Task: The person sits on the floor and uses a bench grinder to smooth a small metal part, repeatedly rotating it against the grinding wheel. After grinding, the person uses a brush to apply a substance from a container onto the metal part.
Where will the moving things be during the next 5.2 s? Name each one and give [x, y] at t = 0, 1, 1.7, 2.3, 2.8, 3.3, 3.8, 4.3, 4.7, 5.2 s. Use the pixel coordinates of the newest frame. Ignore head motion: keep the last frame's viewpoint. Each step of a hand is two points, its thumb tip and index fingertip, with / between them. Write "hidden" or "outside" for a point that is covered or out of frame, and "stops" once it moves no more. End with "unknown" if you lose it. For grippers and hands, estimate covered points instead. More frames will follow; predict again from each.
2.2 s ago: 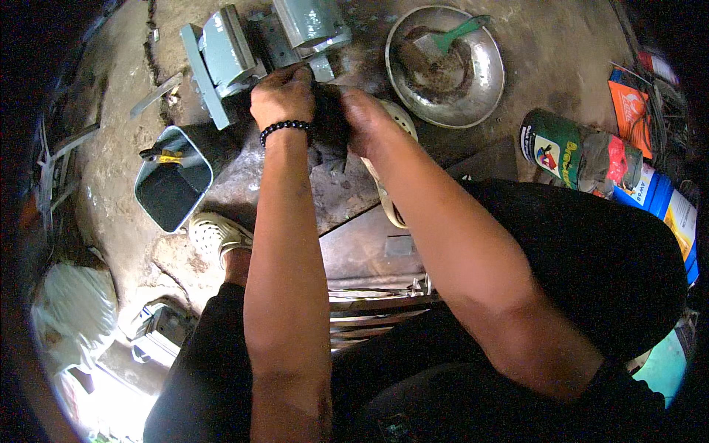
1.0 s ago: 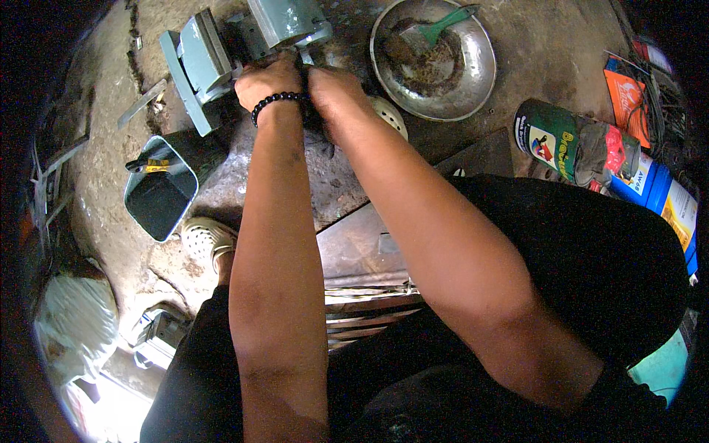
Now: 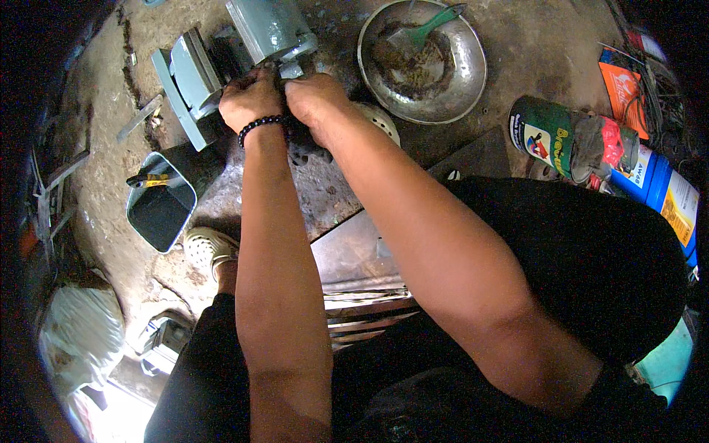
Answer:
black cloth rag: [297, 133] [303, 123] [279, 193] [302, 268] [233, 269] [95, 379] [93, 391] [242, 356] [282, 291] [223, 213]
left hand: [273, 62]/[258, 75] [285, 75]/[261, 88] [236, 146]/[224, 153] [126, 379]/[96, 349] [144, 386]/[102, 355] [119, 406]/[103, 389] [101, 410]/[88, 390] [251, 395]/[254, 355] [225, 251]/[243, 225] [209, 124]/[236, 121]
right hand: [287, 88]/[292, 91] [296, 89]/[299, 94] [265, 166]/[266, 169] [280, 257]/[288, 238] [228, 265]/[236, 235] [98, 358]/[59, 169] outside [251, 396]/[224, 268] [276, 281]/[282, 249] [217, 166]/[229, 172]

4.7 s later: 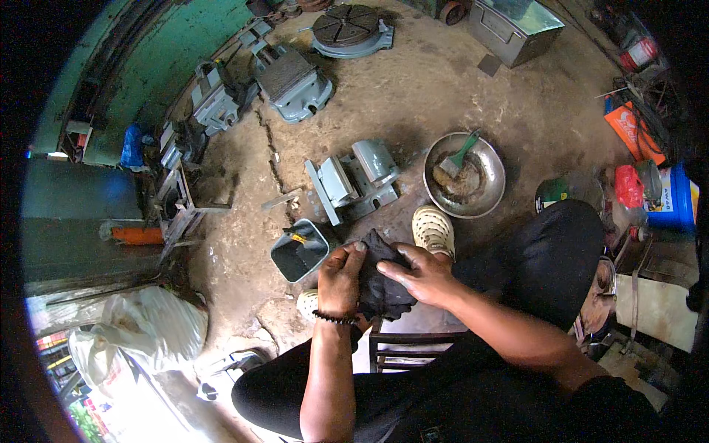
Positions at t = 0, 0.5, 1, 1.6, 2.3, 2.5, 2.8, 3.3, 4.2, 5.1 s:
black cloth rag: [380, 277] [355, 246] [353, 227] [373, 205] [375, 206] [375, 204] [371, 202] [361, 205] [304, 193] [173, 318]
left hand: [361, 247]/[368, 245] [354, 204]/[364, 207] [359, 199]/[351, 198] [365, 190]/[358, 196] [366, 190]/[360, 194] [366, 187]/[359, 192] [363, 181]/[357, 186] [354, 175]/[346, 179] [301, 148]/[291, 153] [175, 320]/[169, 310]
right hand: [380, 265]/[383, 261] [357, 223]/[359, 230] [362, 206]/[361, 216] [374, 200]/[372, 212] [375, 200]/[372, 212] [374, 200]/[371, 214] [369, 197]/[365, 209] [364, 188]/[358, 198] [309, 187]/[304, 190] [504, 132]/[500, 112]

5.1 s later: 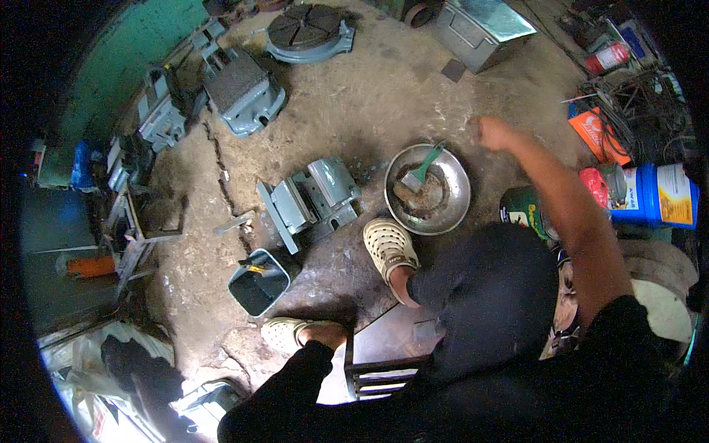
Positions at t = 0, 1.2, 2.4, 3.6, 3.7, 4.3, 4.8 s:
black cloth rag: [142, 371] [142, 356] [248, 323] [248, 324] [244, 327] stops
square green paint container: [261, 281] [261, 281] [261, 281] [253, 284] [249, 287] [241, 290] [242, 290]
left hand: [144, 374]/[136, 362] [148, 369]/[141, 359] [260, 329]/[226, 292] [236, 304]/[234, 308] [232, 307]/[230, 311] [224, 309]/[224, 315] [226, 309]/[226, 311]
right hand: [472, 145]/[467, 123] [250, 274]/[244, 265] [264, 284]/[260, 274] [263, 272]/[258, 262] [257, 274]/[253, 264] stops

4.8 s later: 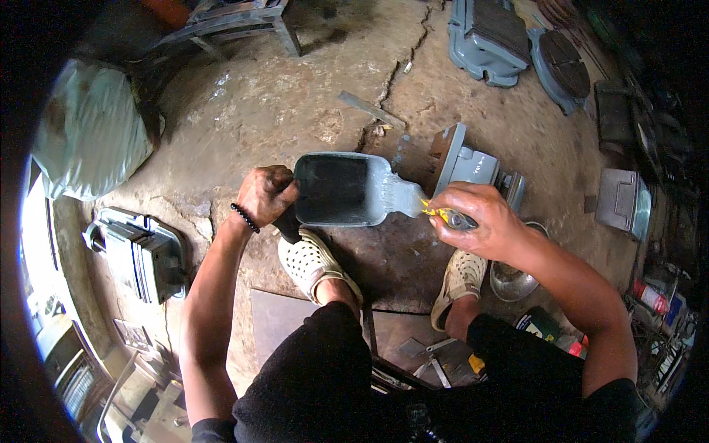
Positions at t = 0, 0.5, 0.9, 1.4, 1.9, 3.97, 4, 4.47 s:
paintbrush with yellow and black handle: [428, 208] [398, 225] [405, 225] [414, 193] [405, 212] [571, 126] stops
square green paint container: [341, 189] [331, 189] [329, 188] [330, 191] [331, 188] [290, 177] stops
left hand: [295, 189]/[287, 188] [286, 185]/[275, 189] [285, 185]/[274, 190] [285, 187]/[272, 191] [283, 184]/[275, 192] [327, 264]/[344, 269] stops
right hand: [437, 224]/[435, 210] [431, 255]/[409, 241] [421, 246]/[409, 224] [422, 211]/[417, 193] [431, 244]/[421, 231] [571, 134]/[572, 126] [571, 134]/[573, 127] [576, 132]/[578, 126]

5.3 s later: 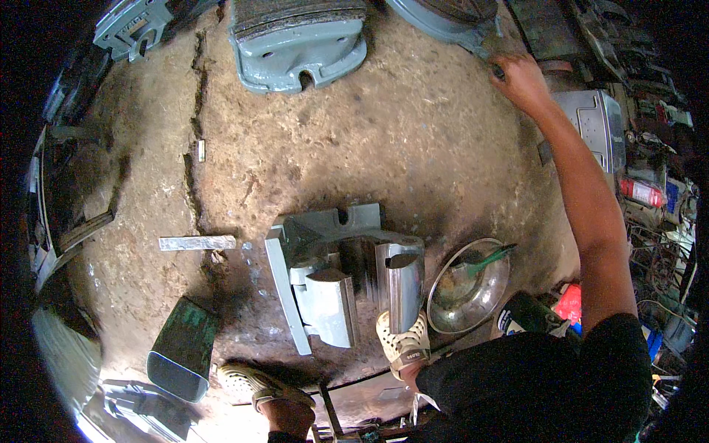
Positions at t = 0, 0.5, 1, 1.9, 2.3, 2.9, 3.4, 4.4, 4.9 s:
black cloth rag: hidden hidden hidden hidden hidden hidden hidden outside [189, 423]
paintbrush with yellow and black handle: [491, 62] [486, 56] [475, 56] [450, 70] [440, 53] [457, 67] [445, 48] [550, 157] [623, 222]
left hand: [266, 380]/[285, 377] [265, 386]/[284, 383] [266, 386]/[285, 384] [264, 384]/[284, 384] [264, 383]/[283, 383] [263, 384]/[283, 383] [264, 387]/[285, 386] [255, 392]/[276, 390] [167, 398]/[179, 400]
right hand: [496, 77]/[496, 62] [487, 65]/[489, 52] [477, 71]/[478, 56] [457, 81]/[455, 65] [438, 57]/[436, 44] [457, 74]/[456, 61] [445, 54]/[443, 40] [552, 161]/[556, 149] [636, 232]/[634, 217]

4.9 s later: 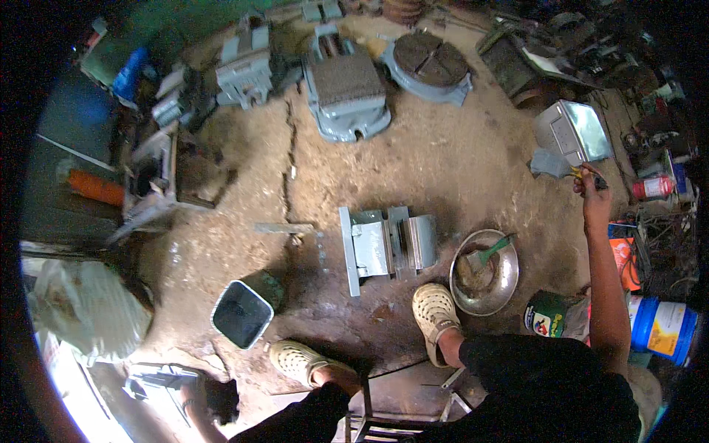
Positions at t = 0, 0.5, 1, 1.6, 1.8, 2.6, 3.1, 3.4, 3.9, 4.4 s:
black cloth rag: [222, 400] [188, 357] [218, 356] [162, 377] [151, 388] [181, 366] [374, 388] [318, 390] [301, 371] hidden
paintbrush with yellow and black handle: [572, 171] [692, 223] [677, 249] [654, 219] [652, 224] [648, 210] [623, 173] [579, 121] [605, 112] [601, 163]
left hand: [210, 369]/[219, 378] [144, 344]/[133, 326] [194, 332]/[178, 319] [147, 358]/[137, 364] [143, 370]/[134, 375] [144, 352]/[140, 349] [365, 385]/[346, 370] [369, 392]/[367, 376] [342, 376]/[343, 355] [351, 380]/[343, 357]
right hand: [583, 171]/[581, 164] [700, 243]/[692, 230] [677, 258]/[673, 252] [657, 224]/[652, 221] [656, 228]/[650, 225] [656, 216]/[651, 214] [634, 179]/[620, 173] [608, 135]/[601, 128] [623, 121]/[607, 112] [619, 168]/[603, 160]

